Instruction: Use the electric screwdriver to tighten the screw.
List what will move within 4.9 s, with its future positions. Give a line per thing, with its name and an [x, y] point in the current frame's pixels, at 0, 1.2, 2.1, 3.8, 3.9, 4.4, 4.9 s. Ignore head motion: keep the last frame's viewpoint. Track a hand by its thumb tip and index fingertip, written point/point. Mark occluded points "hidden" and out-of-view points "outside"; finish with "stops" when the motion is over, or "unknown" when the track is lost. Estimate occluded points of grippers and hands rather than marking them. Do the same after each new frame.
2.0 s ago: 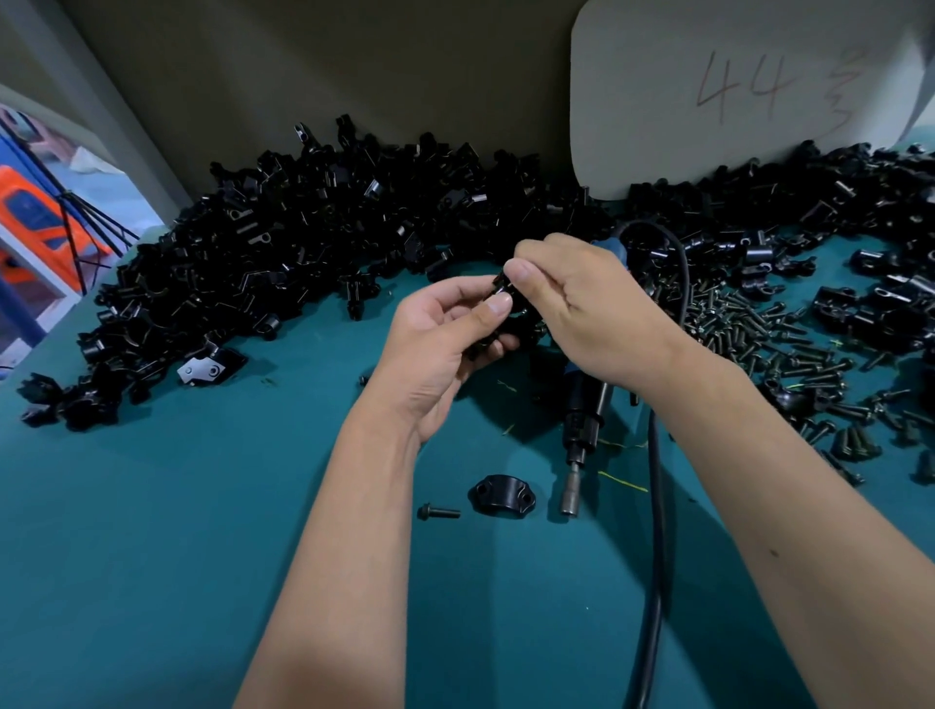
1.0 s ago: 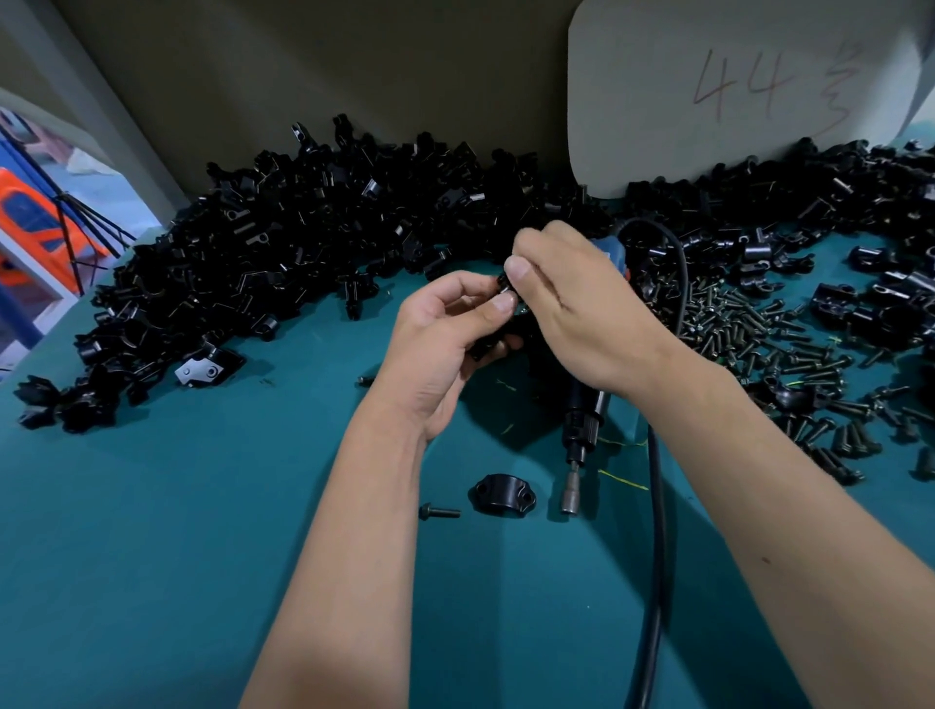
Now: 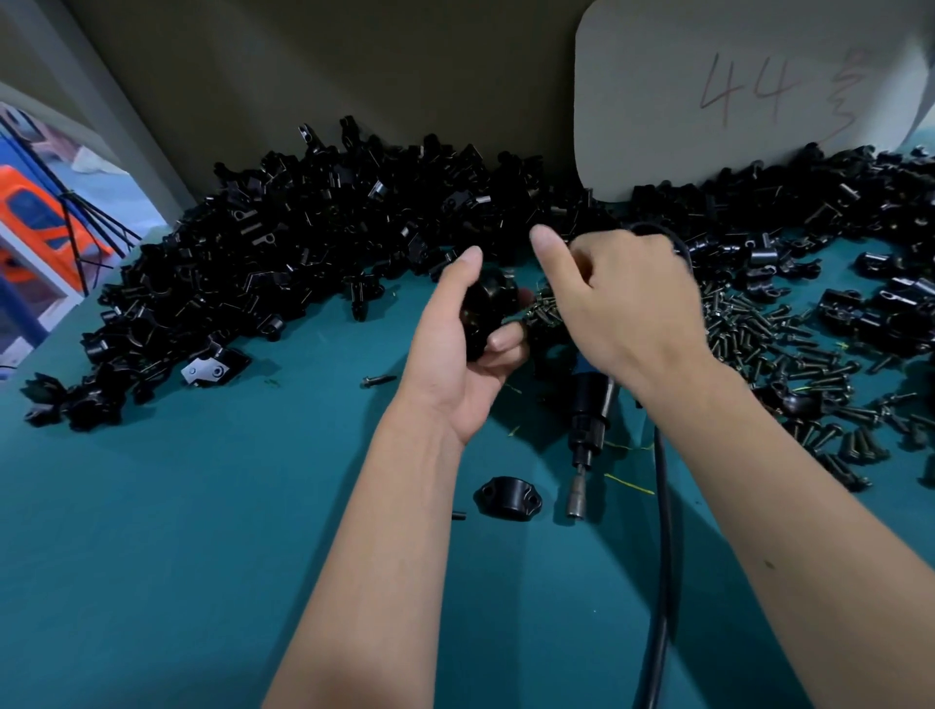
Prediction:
blue electric screwdriver: [590, 383] [730, 242] [727, 240] hidden hidden hidden hidden
black ring clamp assembly: [488, 307] [513, 369] [513, 372] hidden hidden hidden hidden
left hand: [484, 253]/[498, 287] [520, 346]/[503, 353] [531, 351]/[511, 359] unknown
right hand: [538, 233]/[577, 299] [739, 148]/[749, 178] [737, 161]/[754, 180] unknown

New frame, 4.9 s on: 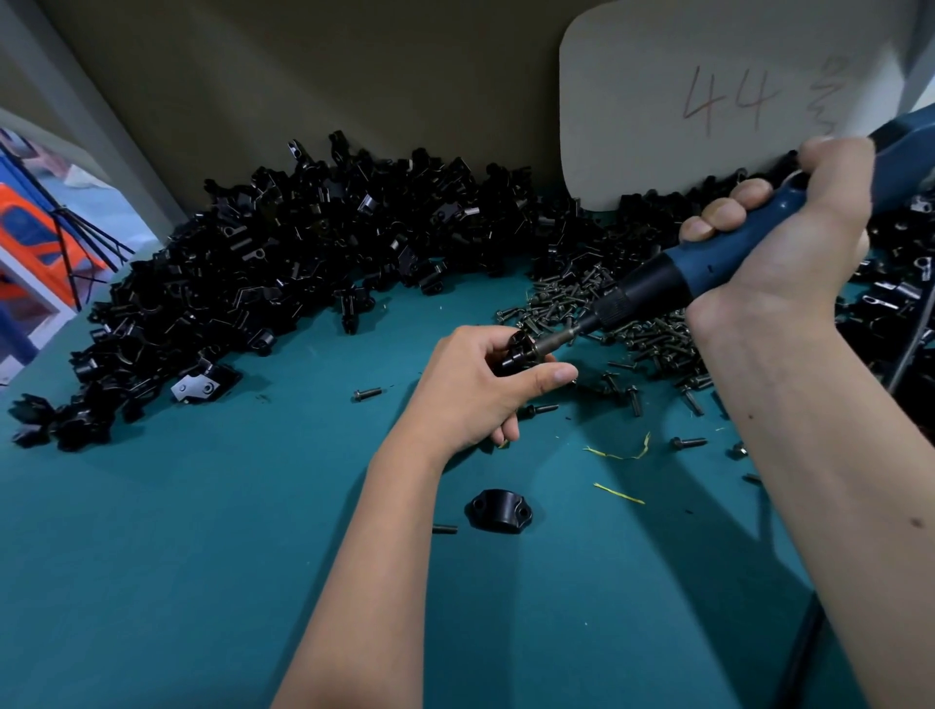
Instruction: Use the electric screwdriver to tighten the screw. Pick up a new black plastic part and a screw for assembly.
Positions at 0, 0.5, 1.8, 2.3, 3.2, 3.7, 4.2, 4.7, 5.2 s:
blue electric screwdriver: hidden hidden hidden hidden hidden hidden hidden [605, 319] [579, 373]
black ring clamp assembly: hidden hidden hidden hidden hidden hidden hidden [495, 308] [523, 295]

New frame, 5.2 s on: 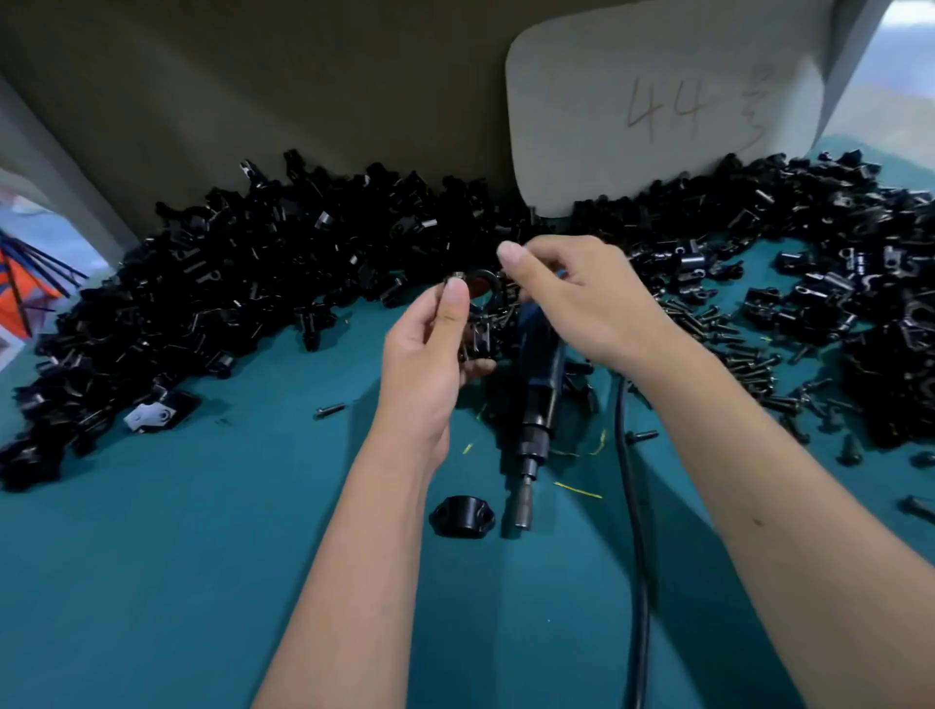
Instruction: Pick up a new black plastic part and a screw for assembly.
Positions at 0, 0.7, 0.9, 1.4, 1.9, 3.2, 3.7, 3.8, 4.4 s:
black curved clamp cap: hidden hidden hidden hidden [589, 266] [531, 270] [497, 280] [489, 274] [459, 290]
left hand: [460, 283]/[482, 289] [922, 291]/[918, 350] [855, 278]/[851, 328] [668, 272]/[698, 290] [500, 261]/[525, 278] [467, 336]/[428, 290] [465, 334]/[433, 300] [464, 325]/[429, 299] [447, 301]/[447, 278]
right hand: [500, 250]/[519, 294] [918, 240]/outside [880, 232]/[908, 245] [698, 283]/[674, 254] [591, 240]/[555, 229] [502, 279]/[495, 258] [488, 302]/[477, 262] [483, 300]/[465, 253] [462, 315]/[460, 276]

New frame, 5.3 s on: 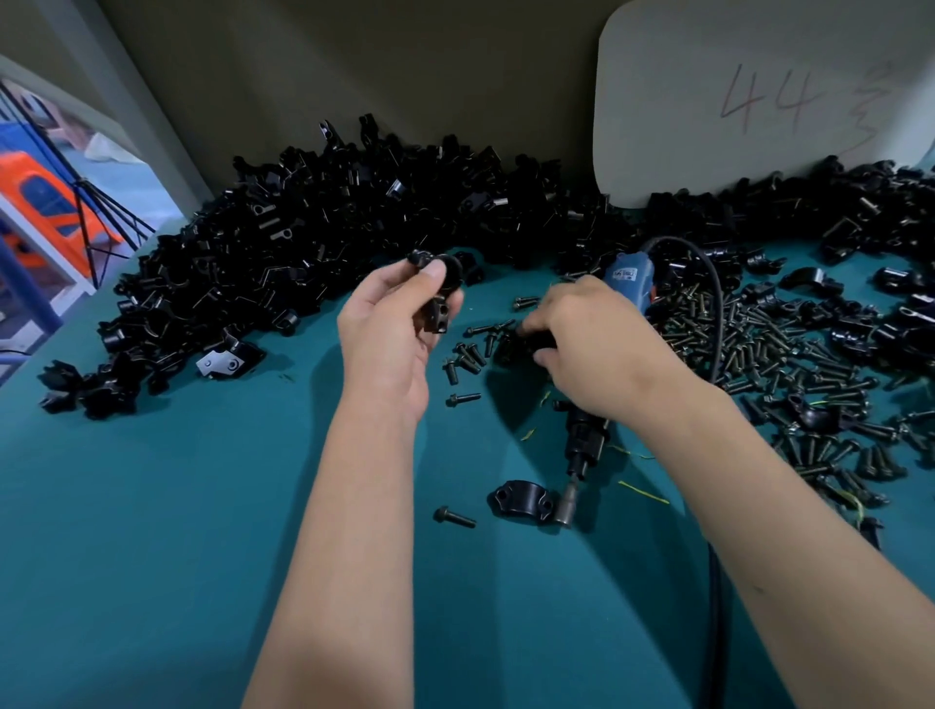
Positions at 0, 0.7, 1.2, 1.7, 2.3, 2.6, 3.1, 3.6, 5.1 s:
black clamp body with bracket: [434, 300] [469, 308] [513, 307] [518, 322] [520, 315] [513, 314] [488, 312] [472, 308] [522, 330]
black curved clamp cap: [449, 272] [489, 289] [532, 288] [539, 308] [544, 295] [535, 293] [509, 291] [489, 286] [538, 286]
dark metal screw: hidden [552, 267] [531, 266] [520, 278] [534, 266] [525, 263] [497, 262] [469, 263] [529, 258]
left hand: [443, 274]/[433, 269] [475, 276]/[484, 283] [522, 291]/[523, 283] [531, 301]/[532, 293] [538, 297]/[537, 280] [531, 292]/[524, 273] [496, 280]/[493, 278] [500, 295]/[486, 286] [551, 294]/[555, 285]
right hand: [541, 349]/[523, 325] [556, 267]/[534, 254] [535, 249]/[546, 249] [526, 269]/[533, 283] [546, 256]/[542, 242] [549, 257]/[528, 244] [537, 287]/[540, 290] [549, 319]/[560, 323] [555, 259]/[578, 274]

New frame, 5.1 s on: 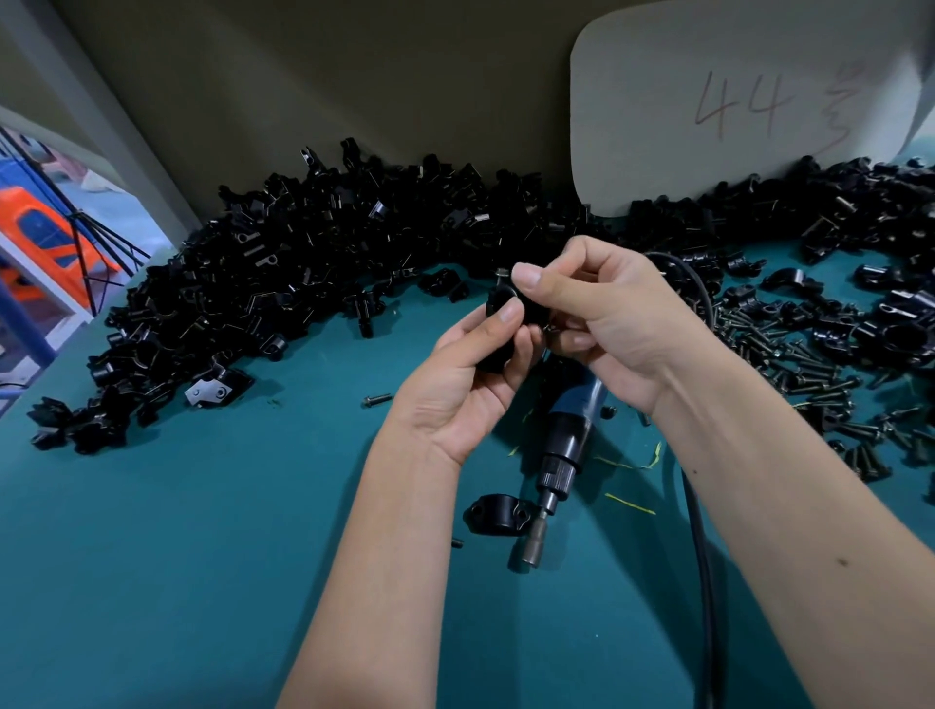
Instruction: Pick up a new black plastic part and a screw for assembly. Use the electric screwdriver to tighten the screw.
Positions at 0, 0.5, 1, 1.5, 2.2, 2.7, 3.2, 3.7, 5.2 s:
blue electric screwdriver: [573, 406] [573, 406] [573, 406] [573, 406] [573, 406] [573, 406] [573, 406] [573, 406] [639, 265]
black clamp body with bracket: [498, 348] [481, 342] [481, 341] [487, 342] [505, 342] [509, 357] [509, 360] [488, 330] [475, 355]
black curved clamp cap: [511, 304] [499, 297] [498, 296] [500, 295] [526, 318] [530, 335] [531, 339] [510, 306] [493, 333]
dark metal screw: [501, 276] [476, 269] [476, 268] [484, 268] [505, 293] [499, 289] [493, 285] [487, 281] hidden
dark metal screw: hidden [518, 272] [511, 274] [513, 279] [517, 290] [511, 286] [506, 282] [500, 278] hidden
left hand: [524, 311]/[529, 302] [501, 304]/[506, 296] [502, 305]/[502, 294] [513, 305]/[513, 288] [513, 316]/[512, 306] [521, 333]/[518, 320] [525, 338]/[519, 325] [495, 304]/[496, 299] [496, 314]/[484, 339]
right hand: [525, 277]/[550, 290] [520, 257]/[499, 264] [508, 268]/[514, 283] [506, 263]/[537, 285] [521, 282]/[512, 285] [513, 292]/[541, 328] [513, 287]/[541, 329] [535, 273]/[552, 305] [671, 194]/[644, 229]

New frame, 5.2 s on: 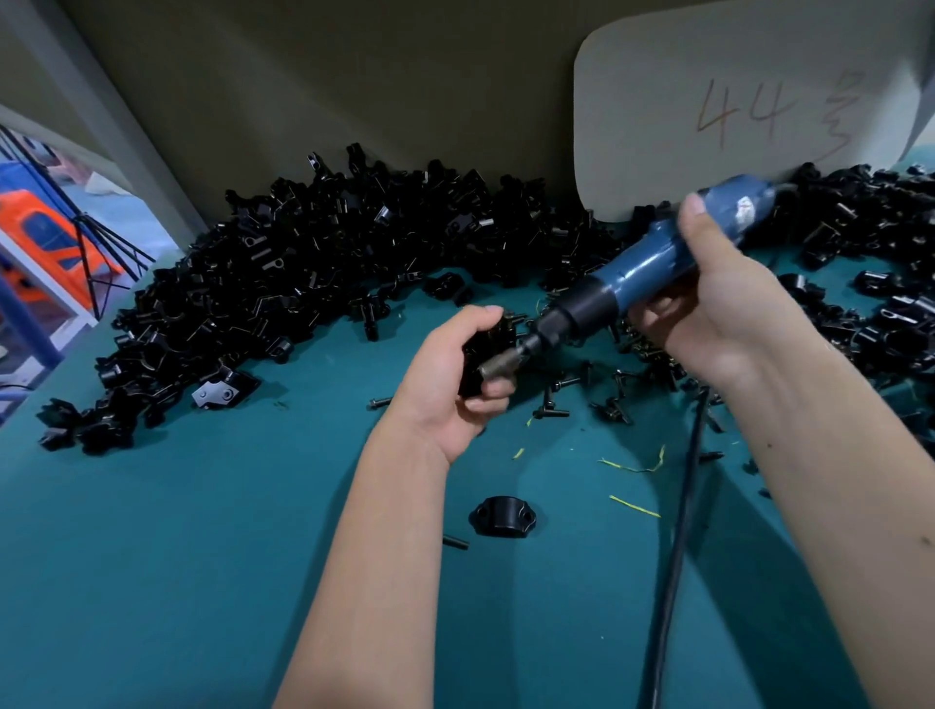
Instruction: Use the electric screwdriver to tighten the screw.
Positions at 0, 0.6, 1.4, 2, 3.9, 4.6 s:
blue electric screwdriver: [643, 270] [744, 263] [739, 264] [726, 267] [740, 255] [739, 257]
black clamp body with bracket: [481, 358] [510, 393] [523, 398] [524, 400] [513, 379] [520, 377]
black curved clamp cap: [498, 336] [532, 388] [541, 398] [539, 397] [518, 368] [526, 365]
left hand: [502, 318]/[490, 343] [539, 365]/[518, 385] [557, 366]/[546, 383] [541, 373]/[529, 394] [566, 397]/[523, 403] [575, 392]/[532, 399]
right hand: [675, 201]/[647, 235] [761, 161]/[759, 197] [744, 192]/[763, 209] [727, 198]/[752, 214] [779, 161]/[765, 194] [752, 174]/[773, 194]

